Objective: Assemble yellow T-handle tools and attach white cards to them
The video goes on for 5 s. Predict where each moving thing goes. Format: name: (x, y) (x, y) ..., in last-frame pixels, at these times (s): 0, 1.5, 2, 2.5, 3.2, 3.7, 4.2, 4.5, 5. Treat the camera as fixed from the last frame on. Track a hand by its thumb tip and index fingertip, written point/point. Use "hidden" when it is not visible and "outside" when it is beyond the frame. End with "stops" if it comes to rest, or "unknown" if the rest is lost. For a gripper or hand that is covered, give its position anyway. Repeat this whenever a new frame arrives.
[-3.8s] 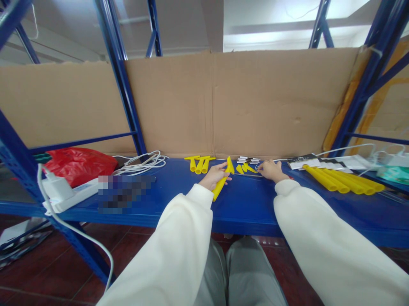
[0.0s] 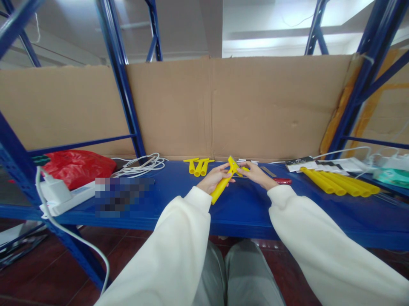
yellow T-handle tool: (224, 181) (217, 181) (218, 181) (219, 181) (219, 181) (219, 181) (216, 180) stops
red-handled screwdriver: (276, 180) (265, 175) (263, 170) (262, 171) (262, 171) (261, 171) (256, 172) stops
left hand: (232, 174)/(231, 161) (222, 174)/(218, 162) (223, 175)/(220, 163) (226, 174)/(221, 163) (225, 174)/(221, 163) (227, 174)/(222, 163) (223, 173)/(219, 163) stops
right hand: (235, 168)/(237, 166) (261, 176)/(266, 176) (258, 172)/(262, 172) (258, 172)/(262, 173) (258, 172)/(262, 173) (257, 172)/(263, 175) (252, 175)/(260, 174) (255, 174)/(262, 175) (256, 173)/(259, 172)

